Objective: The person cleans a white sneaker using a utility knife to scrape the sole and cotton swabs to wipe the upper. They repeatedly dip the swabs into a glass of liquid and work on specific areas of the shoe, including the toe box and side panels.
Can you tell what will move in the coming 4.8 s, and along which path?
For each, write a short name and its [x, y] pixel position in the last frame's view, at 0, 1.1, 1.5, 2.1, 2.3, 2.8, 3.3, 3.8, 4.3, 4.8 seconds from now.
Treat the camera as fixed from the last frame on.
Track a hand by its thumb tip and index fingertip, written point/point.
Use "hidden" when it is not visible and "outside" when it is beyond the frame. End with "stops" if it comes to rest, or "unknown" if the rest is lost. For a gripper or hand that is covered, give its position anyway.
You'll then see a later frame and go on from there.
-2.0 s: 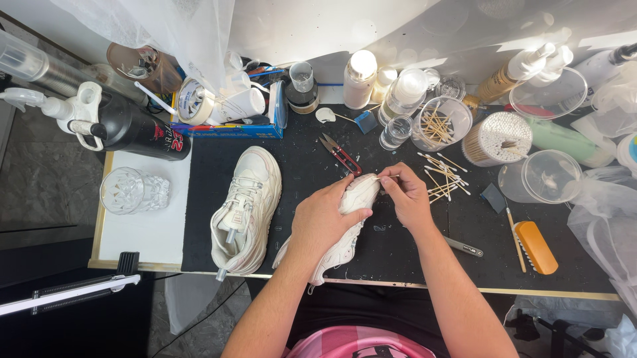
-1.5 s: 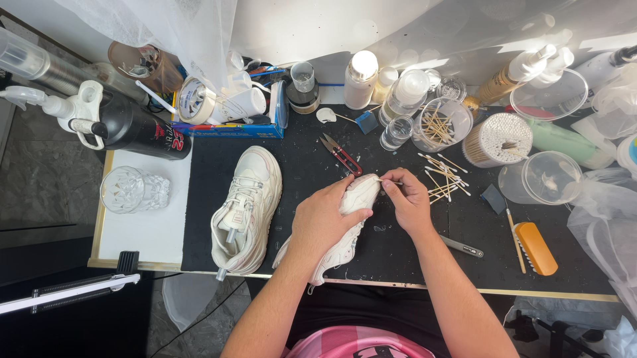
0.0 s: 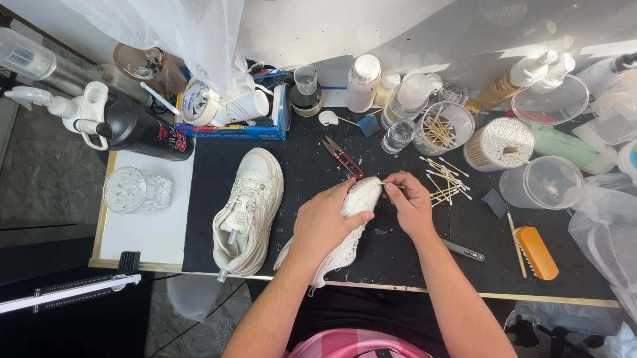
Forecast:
wooden cotton swab: [392, 185] [392, 185] [389, 179] [383, 180] [381, 181] [458, 142] hidden hidden hidden hidden
wooden cotton swab: hidden hidden hidden hidden hidden hidden hidden hidden [439, 185] [453, 175]
right hand: [388, 186]/[385, 184] [389, 187]/[385, 184] [390, 181]/[388, 180] [379, 184]/[379, 182] [378, 185]/[378, 182] [453, 141]/[455, 136] [443, 193]/[435, 186] [444, 193]/[440, 188] [436, 186]/[434, 179] [445, 167]/[450, 164]

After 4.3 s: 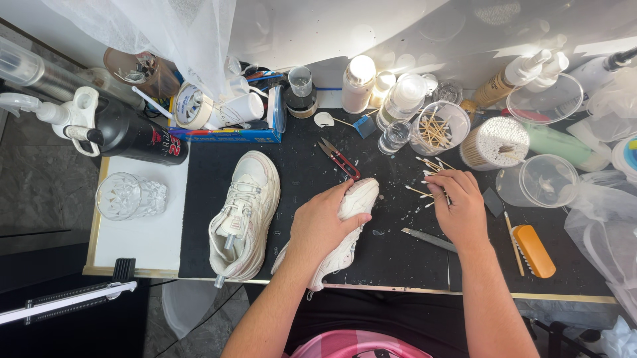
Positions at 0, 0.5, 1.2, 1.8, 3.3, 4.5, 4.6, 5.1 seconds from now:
wooden cotton swab: [435, 185] [448, 175] [428, 125] [414, 116] [397, 127] [381, 184] [381, 182] hidden
right hand: [431, 186]/[429, 179] [440, 167]/[445, 164] [425, 124]/[421, 121] [423, 129]/[418, 110] [404, 129]/[403, 118] [380, 188]/[379, 182] [380, 184]/[380, 179] [372, 186]/[369, 182]

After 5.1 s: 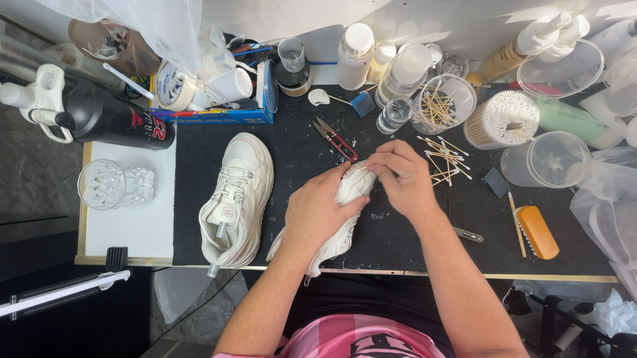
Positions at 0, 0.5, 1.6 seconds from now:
left hand: [368, 202]/[348, 163] [368, 201]/[348, 162] [353, 208]/[346, 163]
right hand: [372, 166]/[370, 162] [374, 169]/[364, 162] [412, 186]/[415, 176]

